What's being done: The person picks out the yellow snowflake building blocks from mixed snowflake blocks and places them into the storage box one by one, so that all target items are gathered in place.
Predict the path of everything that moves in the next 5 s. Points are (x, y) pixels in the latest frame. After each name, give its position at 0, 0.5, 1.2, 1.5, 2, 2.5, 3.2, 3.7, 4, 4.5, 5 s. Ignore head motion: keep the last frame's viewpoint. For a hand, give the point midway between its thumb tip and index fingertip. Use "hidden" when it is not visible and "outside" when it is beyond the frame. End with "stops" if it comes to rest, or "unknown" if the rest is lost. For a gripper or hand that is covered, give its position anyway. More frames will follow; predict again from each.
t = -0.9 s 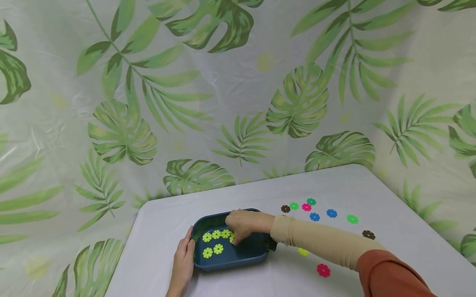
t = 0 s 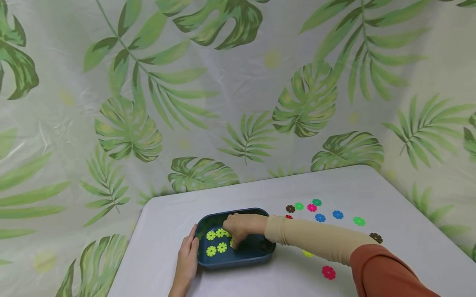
yellow snowflake block: hidden hidden (322, 245) (322, 245) (322, 245) (322, 245) (323, 245) (323, 244) (319, 237) (297, 217) (271, 217)
right hand: (236, 242) (235, 243) (243, 215) (273, 204) (316, 220) (326, 240) (326, 245) (325, 243) (322, 237) (300, 218) (274, 218)

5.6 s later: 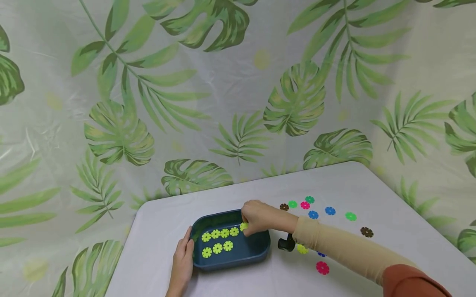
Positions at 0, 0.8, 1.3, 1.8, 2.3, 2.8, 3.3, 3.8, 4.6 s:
yellow snowflake block: (245, 226) (237, 238) (237, 242) hidden hidden hidden (239, 241) stops
right hand: (250, 228) (242, 237) (241, 240) (238, 238) (237, 239) (236, 237) (255, 209) (305, 215) (313, 249)

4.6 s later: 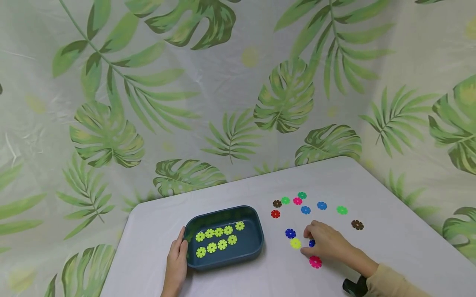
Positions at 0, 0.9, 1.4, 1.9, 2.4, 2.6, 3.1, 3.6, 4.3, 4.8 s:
yellow snowflake block: (296, 243) (295, 242) (295, 241) (295, 242) (290, 228) (283, 220) (256, 221) (245, 231) (244, 234) (242, 236)
right hand: (305, 245) (300, 243) (299, 243) (301, 243) (295, 229) (289, 221) (263, 221) (251, 230) (249, 234) (246, 234)

